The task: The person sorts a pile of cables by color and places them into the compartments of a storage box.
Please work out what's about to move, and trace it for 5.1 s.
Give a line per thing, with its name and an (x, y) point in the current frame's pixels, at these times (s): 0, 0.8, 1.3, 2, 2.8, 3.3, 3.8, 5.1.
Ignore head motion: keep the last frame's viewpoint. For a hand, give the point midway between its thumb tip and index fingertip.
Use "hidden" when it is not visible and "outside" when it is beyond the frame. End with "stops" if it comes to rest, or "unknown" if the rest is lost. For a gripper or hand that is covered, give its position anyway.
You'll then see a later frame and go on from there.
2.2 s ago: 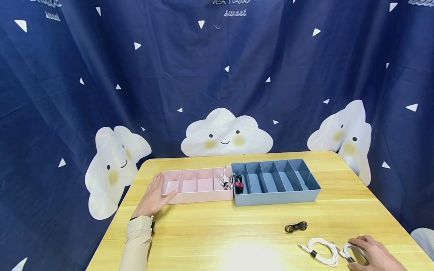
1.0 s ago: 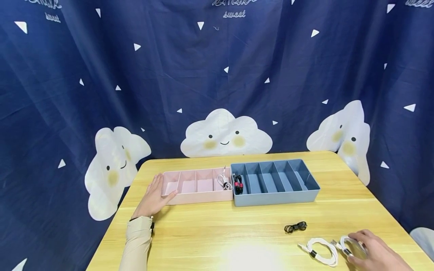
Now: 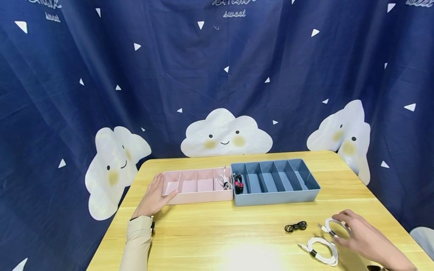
coiled white cable with black strap: (336, 228) (324, 217) (316, 210) (302, 200) (290, 193) (282, 189) (275, 187) (265, 183)
right hand: (332, 231) (320, 220) (311, 213) (298, 203) (286, 196) (279, 192) (273, 190) (262, 185)

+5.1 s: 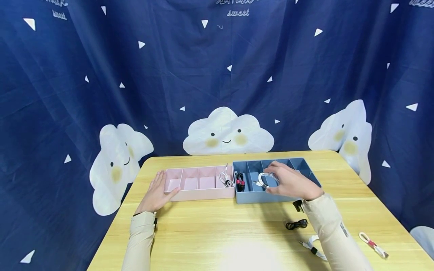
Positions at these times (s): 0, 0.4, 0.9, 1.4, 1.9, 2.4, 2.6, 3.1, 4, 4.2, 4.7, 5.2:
coiled white cable with black strap: (267, 181) (264, 180) (258, 178) (253, 176) (248, 175) (242, 173) (239, 173) (233, 172) (222, 171) (221, 171) (216, 172) (213, 174)
right hand: (264, 183) (260, 183) (256, 181) (251, 179) (246, 177) (240, 175) (237, 175) (229, 173) (220, 173) (218, 174) (214, 174) (210, 176)

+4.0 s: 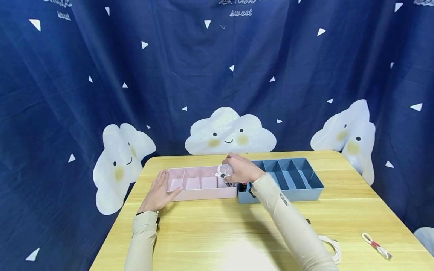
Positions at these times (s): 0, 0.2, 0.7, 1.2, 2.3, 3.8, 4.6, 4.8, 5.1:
coiled white cable with black strap: (224, 171) (223, 171) (218, 172) (215, 173) (211, 176) (212, 180) stops
right hand: (222, 173) (220, 173) (216, 174) (213, 176) (208, 178) (208, 179) (209, 180) (210, 180) (213, 180)

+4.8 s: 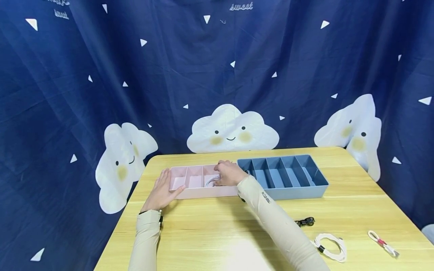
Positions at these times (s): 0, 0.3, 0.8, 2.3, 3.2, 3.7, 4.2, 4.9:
right hand: (213, 179) (215, 178) (222, 174) (257, 173) (280, 181) (287, 189) (292, 198) (302, 211)

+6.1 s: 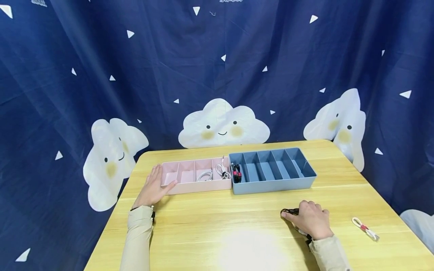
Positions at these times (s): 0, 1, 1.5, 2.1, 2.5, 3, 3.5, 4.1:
bundled black cable: (291, 212) (292, 214) (293, 213) (295, 211) (295, 209) (296, 207) (296, 204) (296, 201)
right hand: (290, 218) (290, 221) (292, 218) (293, 216) (293, 214) (294, 211) (295, 206) (294, 204)

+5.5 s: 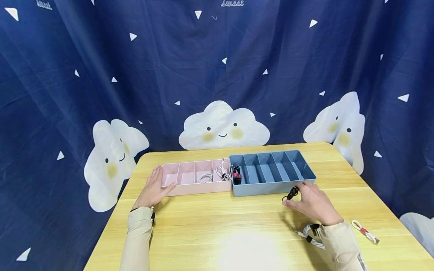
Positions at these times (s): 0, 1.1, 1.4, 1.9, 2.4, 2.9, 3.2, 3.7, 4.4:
bundled black cable: (292, 193) (289, 188) (289, 186) (288, 186) (286, 185) (285, 185) (285, 185) (284, 183) (279, 177)
right hand: (288, 197) (288, 190) (288, 189) (286, 188) (285, 187) (284, 188) (284, 187) (282, 184) (277, 178)

